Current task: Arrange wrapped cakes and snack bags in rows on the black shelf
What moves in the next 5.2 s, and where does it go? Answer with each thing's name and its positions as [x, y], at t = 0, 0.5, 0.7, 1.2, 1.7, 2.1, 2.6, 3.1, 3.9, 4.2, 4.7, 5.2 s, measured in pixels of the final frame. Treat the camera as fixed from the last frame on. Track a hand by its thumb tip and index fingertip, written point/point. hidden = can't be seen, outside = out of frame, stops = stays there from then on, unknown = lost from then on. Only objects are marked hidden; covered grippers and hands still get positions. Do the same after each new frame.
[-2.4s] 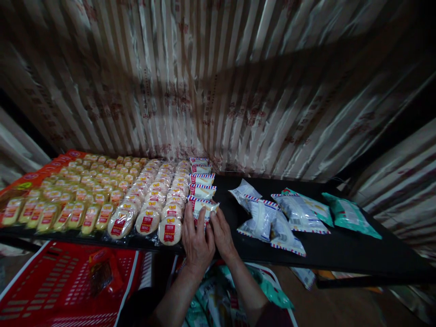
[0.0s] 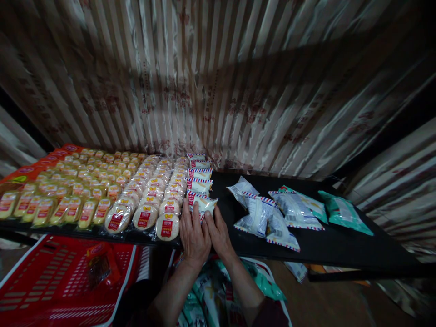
white snack bag with striped edges and red lettering: [203, 214] [204, 216] [203, 216] [203, 216] [202, 217] [198, 225] stops
left hand: [205, 218]/[196, 202] [205, 221]/[197, 204] [205, 221]/[197, 204] [205, 221]/[196, 205] [207, 227]/[205, 210] [232, 282]/[241, 263] [223, 315]/[226, 295] outside/[235, 323] outside/[219, 300] outside/[216, 302] outside/[236, 315] outside/[237, 307]
right hand: [207, 212]/[208, 199] [210, 217]/[214, 202] [210, 216]/[214, 203] [210, 216]/[213, 203] [221, 223]/[222, 210] [238, 262]/[235, 243] [250, 303]/[243, 284] outside/[246, 308] outside/[244, 311] outside/[241, 314] outside/[260, 289] outside/[260, 297]

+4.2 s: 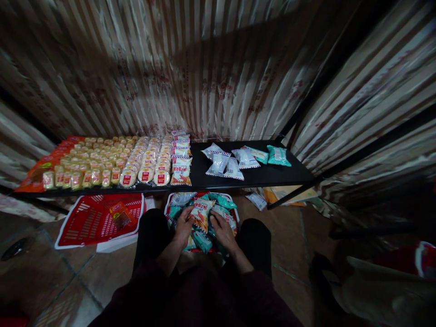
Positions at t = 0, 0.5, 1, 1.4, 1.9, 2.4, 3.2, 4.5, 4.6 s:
white snack bag with striped edges and red lettering: [201, 214] [207, 211] [205, 209] [202, 202] [205, 198] [206, 197] [209, 200] stops
left hand: [195, 217]/[195, 207] [203, 219]/[202, 206] [200, 200]/[200, 199] [196, 194]/[194, 193] [196, 189]/[194, 192] [197, 186]/[196, 190] [205, 190]/[206, 190] [208, 193]/[205, 192] [209, 194]/[205, 192]
right hand: [211, 216]/[209, 212] [213, 209]/[218, 198] [211, 212]/[214, 197] [209, 212]/[210, 200] [212, 211]/[213, 209] [212, 211]/[213, 210] [219, 218]/[214, 206] [212, 215]/[213, 199] [210, 215]/[213, 199]

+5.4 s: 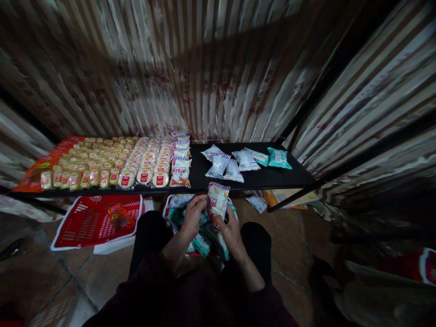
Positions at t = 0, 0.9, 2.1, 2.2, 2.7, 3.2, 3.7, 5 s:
white snack bag with striped edges and red lettering: [217, 203] [208, 174] [204, 148] [203, 149] [212, 151] [204, 147] [202, 142] [199, 140]
left hand: [206, 199]/[208, 197] [204, 189]/[198, 176] [203, 158]/[200, 147] [204, 159]/[200, 148] [210, 162]/[207, 151] [204, 157]/[199, 149] [201, 151]/[199, 147] [199, 150]/[198, 145]
right hand: [215, 213]/[220, 200] [214, 181]/[215, 174] [208, 150]/[204, 152] [208, 151]/[204, 153] [215, 155]/[212, 154] [206, 149]/[208, 148] [206, 145]/[207, 146] [202, 144]/[204, 141]

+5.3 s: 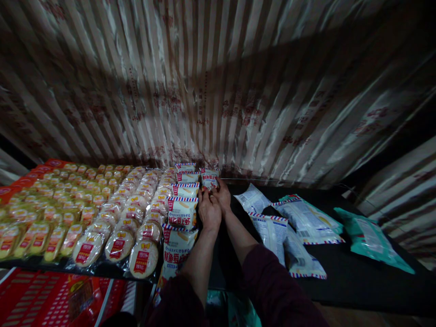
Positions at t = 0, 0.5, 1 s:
left hand: [211, 197]/[208, 189] [208, 197]/[207, 190] [207, 207]/[208, 191]
right hand: [213, 187]/[214, 178] [212, 187]/[213, 179] [206, 190]/[205, 180]

